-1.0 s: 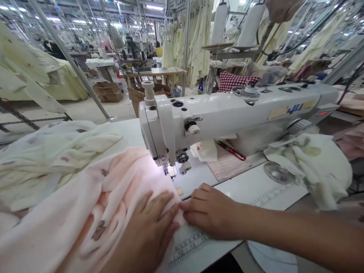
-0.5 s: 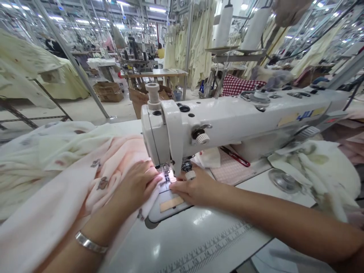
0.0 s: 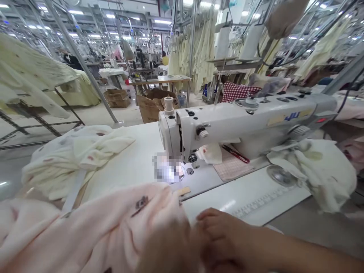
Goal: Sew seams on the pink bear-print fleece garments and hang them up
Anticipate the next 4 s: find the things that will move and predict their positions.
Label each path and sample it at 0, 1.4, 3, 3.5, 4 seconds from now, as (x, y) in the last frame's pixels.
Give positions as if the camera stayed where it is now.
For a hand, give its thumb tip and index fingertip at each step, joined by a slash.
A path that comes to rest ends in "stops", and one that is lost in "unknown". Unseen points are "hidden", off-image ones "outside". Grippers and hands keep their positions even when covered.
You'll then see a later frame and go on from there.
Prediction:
pink bear-print fleece garment: (102, 231) (76, 270) (146, 255) (146, 270) outside
right hand: (212, 271)/(210, 269) outside/(195, 256) outside outside/(182, 224) outside

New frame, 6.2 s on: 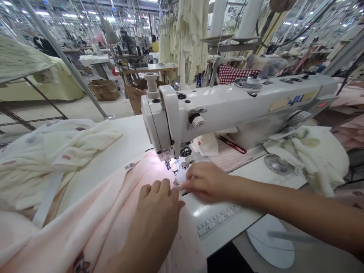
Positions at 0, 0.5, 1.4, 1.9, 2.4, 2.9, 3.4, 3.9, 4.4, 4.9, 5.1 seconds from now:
pink bear-print fleece garment: (108, 220) (112, 214) (111, 199) (90, 189) (94, 204) (94, 207) (96, 200) (103, 192) (101, 188) (105, 188) (105, 188)
left hand: (176, 197)/(176, 193) (171, 198)/(177, 190) (160, 170)/(164, 169) (153, 151)/(158, 150) (162, 198)/(164, 201) (162, 205)/(167, 202) (163, 191)/(166, 193) (164, 179)/(166, 172) (165, 175)/(165, 171) (167, 180)/(167, 172) (168, 180)/(169, 179)
right hand: (186, 189)/(183, 185) (189, 220)/(186, 212) (174, 193)/(179, 180) unknown

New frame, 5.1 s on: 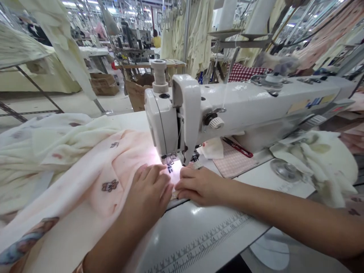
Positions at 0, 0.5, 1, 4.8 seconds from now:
pink bear-print fleece garment: (100, 193) (102, 192) hidden outside
right hand: (178, 191)/(178, 188) (182, 174)/(188, 173) (185, 169)/(186, 169) (230, 250)/(226, 239)

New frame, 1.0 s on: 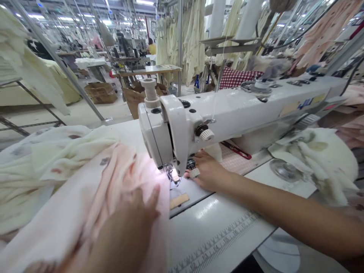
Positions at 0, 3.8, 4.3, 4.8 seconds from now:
right hand: (184, 175)/(185, 175) (233, 258)/(228, 247) (215, 226)/(203, 237) (248, 198)/(246, 208)

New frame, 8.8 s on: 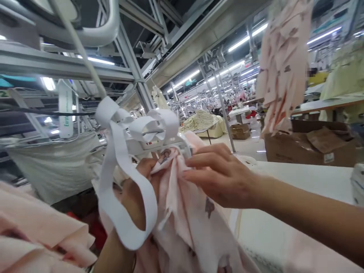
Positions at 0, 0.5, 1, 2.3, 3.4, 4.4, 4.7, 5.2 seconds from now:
pink bear-print fleece garment: (191, 220) (187, 241) hidden hidden hidden hidden hidden hidden
large pink fleece hood piece: (316, 256) (316, 256) hidden outside outside outside outside outside

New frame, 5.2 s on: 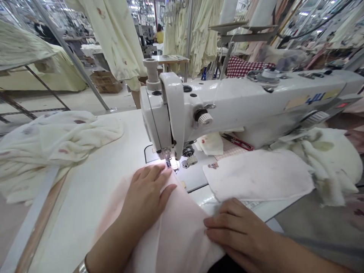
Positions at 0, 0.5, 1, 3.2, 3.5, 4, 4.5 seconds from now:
large pink fleece hood piece: (171, 227) (171, 223) (158, 219) (141, 270) outside hidden hidden
left hand: (171, 183)/(172, 170) (171, 183)/(173, 170) (184, 213)/(181, 189) (107, 201)/(121, 197) unknown
right hand: (221, 240)/(206, 236) (218, 239)/(211, 239) (222, 228)/(215, 229) unknown

